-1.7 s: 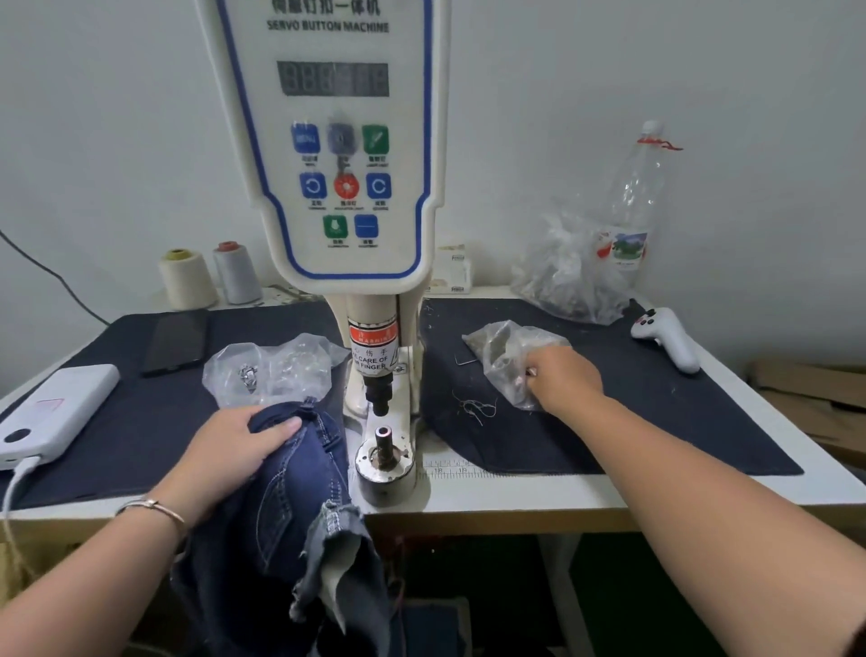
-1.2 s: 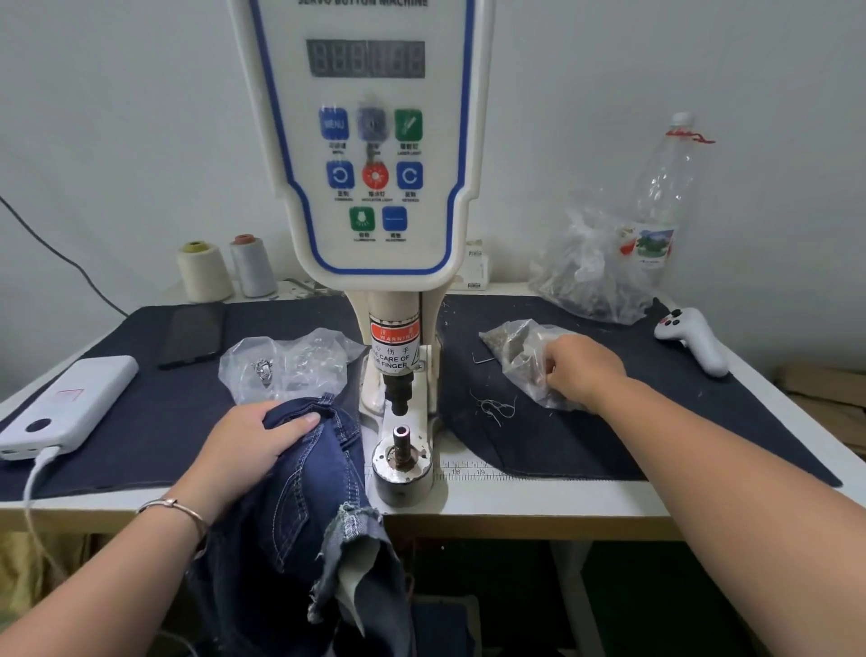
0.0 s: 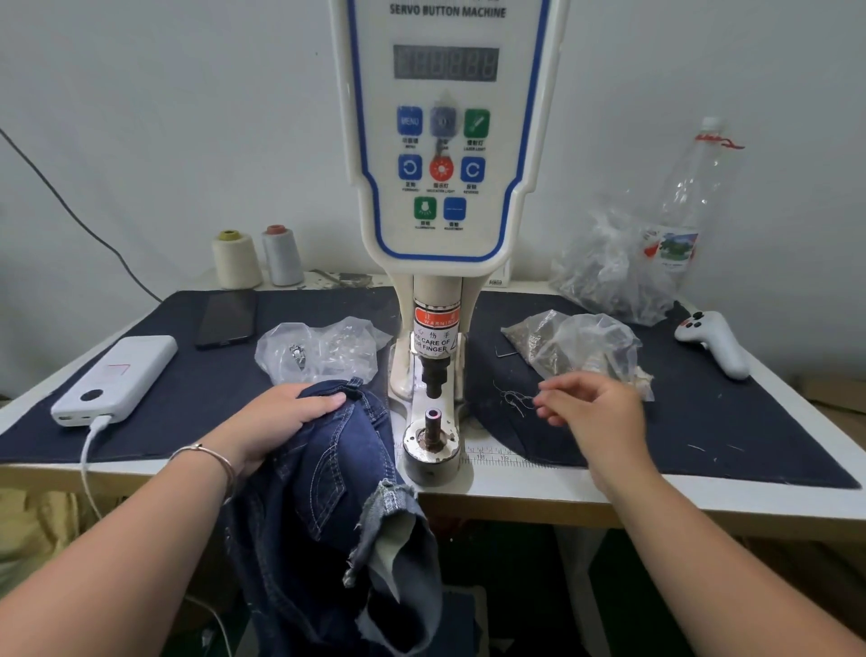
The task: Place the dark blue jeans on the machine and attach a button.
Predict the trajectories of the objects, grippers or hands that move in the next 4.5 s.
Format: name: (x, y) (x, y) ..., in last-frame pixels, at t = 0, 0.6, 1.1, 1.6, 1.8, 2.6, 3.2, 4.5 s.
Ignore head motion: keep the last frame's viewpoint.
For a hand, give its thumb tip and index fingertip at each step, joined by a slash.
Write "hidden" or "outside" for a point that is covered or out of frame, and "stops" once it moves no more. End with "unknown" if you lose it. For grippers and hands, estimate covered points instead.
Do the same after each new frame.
dark blue denim shorts: (332, 512) (334, 526) (335, 526) (334, 528) (335, 528) (335, 527) (332, 551) (321, 525)
small metal button cap: hidden hidden (454, 404) (436, 400) (435, 400) (434, 396) hidden hidden
left hand: (344, 400)/(351, 409) (341, 418)/(350, 427) (341, 415)/(347, 422) (340, 414)/(346, 423) (341, 415)/(346, 424) (343, 415)/(342, 423) (329, 413)/(330, 424) (328, 409)/(331, 427)
right hand: (542, 396)/(541, 388) (500, 419)/(493, 409) (456, 406)/(454, 398) (439, 403)/(438, 393) (437, 406)/(437, 394) (451, 401)/(452, 383) (299, 390)/(279, 382) (296, 348)/(289, 349)

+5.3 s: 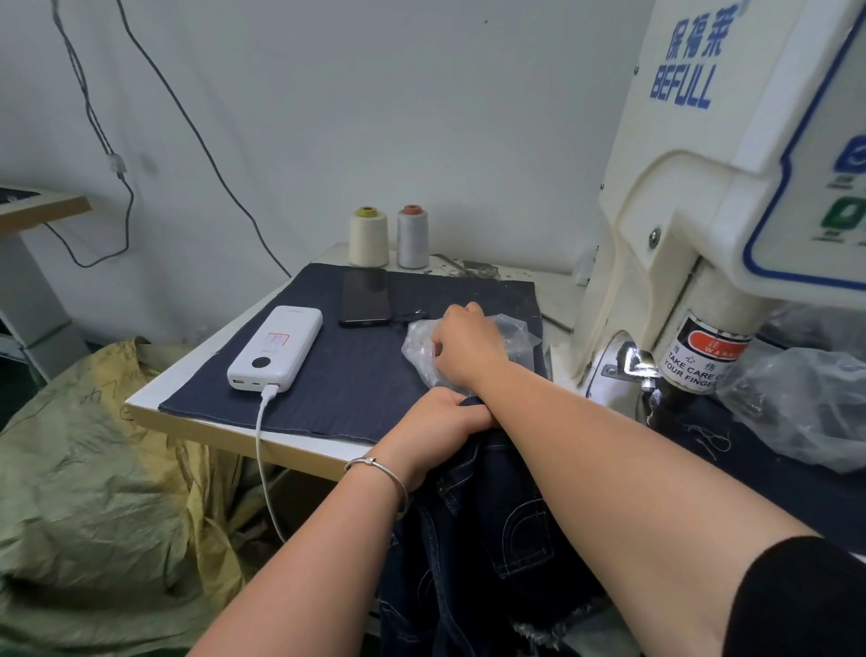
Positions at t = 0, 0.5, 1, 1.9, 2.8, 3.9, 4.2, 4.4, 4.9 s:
dark blue denim shorts: (487, 549) (479, 573) (507, 547) (501, 541) (510, 542) (505, 547) (516, 563) (566, 633) outside
small silver button tack: hidden hidden hidden (785, 506) (765, 450) (652, 446) (654, 452) stops
left hand: (502, 417)/(504, 427) (464, 406)/(482, 419) (516, 426)/(511, 428) (511, 423)/(509, 427) (515, 425)/(513, 428) (510, 419)/(507, 426) (528, 432)/(513, 445) (589, 490)/(555, 524) outside/(707, 649)
right hand: (446, 341)/(438, 345) (437, 341)/(431, 349) (849, 555)/outside (780, 511)/(771, 473) (752, 451)/(762, 453) (646, 441)/(653, 449) (729, 507)/(737, 513) (740, 557)/(756, 549) outside/(711, 625)

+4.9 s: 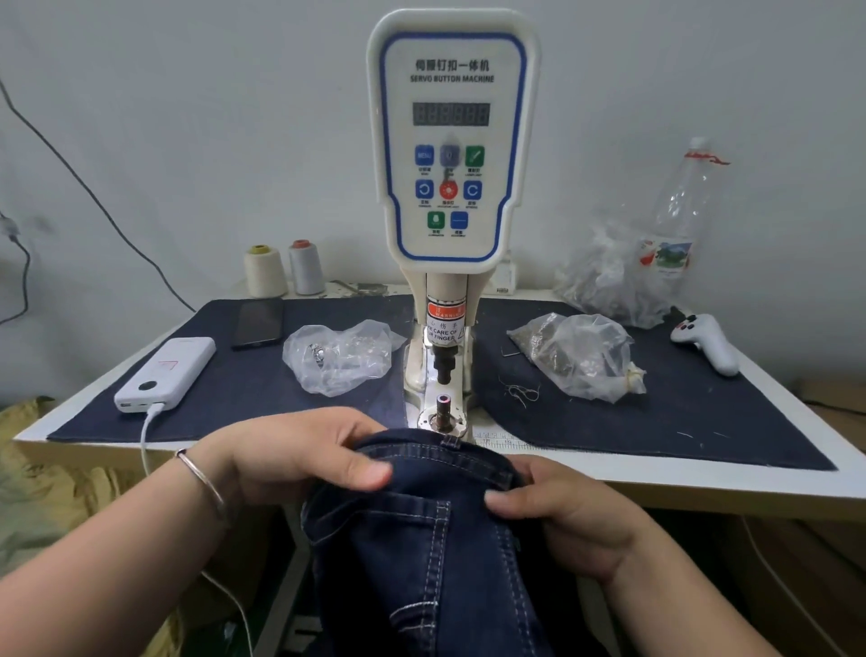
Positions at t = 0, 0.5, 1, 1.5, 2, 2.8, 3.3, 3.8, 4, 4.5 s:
dark blue denim shorts: (430, 549) (473, 521) (471, 486) (454, 488) (452, 495) (447, 494) (451, 505) stops
left hand: (398, 486)/(419, 498) (413, 417)/(424, 435) (412, 373)/(405, 402) (409, 385)/(384, 407) (405, 393)/(390, 416) stops
right hand: (479, 516)/(441, 491) (468, 411)/(467, 428) (470, 370)/(509, 384) (456, 374)/(501, 399) (478, 380)/(500, 412) (480, 381)/(494, 411) stops

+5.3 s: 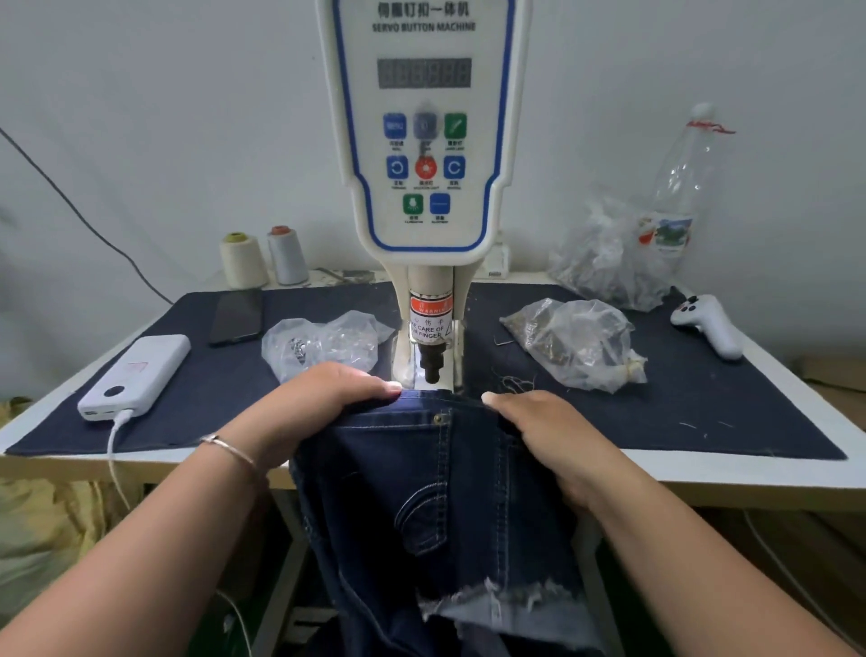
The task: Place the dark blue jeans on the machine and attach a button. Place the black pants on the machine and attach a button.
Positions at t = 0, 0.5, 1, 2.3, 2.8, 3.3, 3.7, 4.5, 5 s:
dark blue denim shorts: (440, 522) (468, 586) outside (507, 481) (735, 610) hidden outside hidden hidden
small metal button cap: (441, 419) (496, 510) hidden (570, 514) outside hidden hidden hidden hidden
left hand: (404, 387)/(403, 410) (418, 449)/(374, 484) (538, 541)/(569, 532) (247, 334)/(227, 345) unknown
right hand: (479, 398)/(478, 442) (520, 468)/(510, 482) outside/(580, 610) outside outside unknown

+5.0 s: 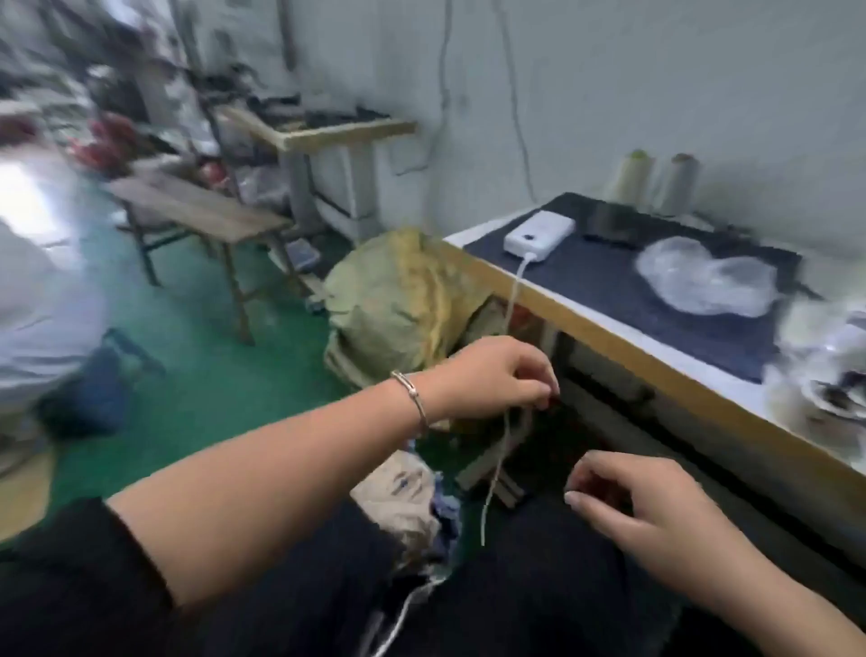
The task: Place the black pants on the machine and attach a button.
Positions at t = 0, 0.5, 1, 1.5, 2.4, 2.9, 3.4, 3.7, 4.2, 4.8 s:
black pants: hidden (284, 573) (251, 573) (295, 421) outside outside outside outside outside (674, 371)
left hand: (539, 390)/(549, 397) (271, 631)/(227, 593) (200, 567)/(187, 549) (288, 322)/(309, 335) outside outside/(838, 367) outside outside (841, 425)/(837, 427) (760, 285)/(726, 297)
right hand: (562, 500)/(577, 513) (325, 573)/(334, 493) (340, 506)/(346, 509) (345, 530)/(306, 378) outside outside unknown

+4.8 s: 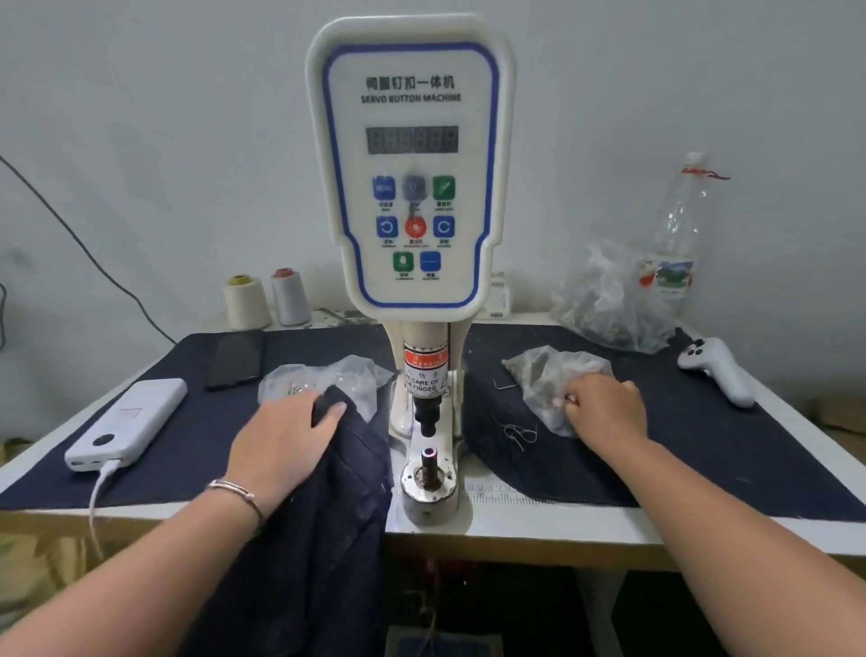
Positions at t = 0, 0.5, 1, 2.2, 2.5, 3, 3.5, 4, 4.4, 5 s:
black pants: (309, 528) (310, 546) (305, 558) (308, 557) (310, 559) (311, 562) (315, 561) (304, 593) (321, 561) (326, 571)
left hand: (338, 397)/(319, 421) (337, 419)/(333, 429) (336, 416)/(331, 427) (336, 416)/(330, 431) (336, 416)/(331, 430) (336, 416)/(329, 432) (336, 417)/(329, 435) (322, 429)/(303, 457) (330, 426)/(310, 449) (319, 436)/(305, 457)
right hand: (573, 391)/(571, 413) (552, 405)/(566, 418) (576, 406)/(575, 411) (429, 444)/(432, 448) (425, 443)/(423, 448) (432, 438)/(428, 442) (433, 441)/(423, 439) (301, 425)/(284, 427) (306, 386)/(299, 373) (297, 388)/(285, 399)

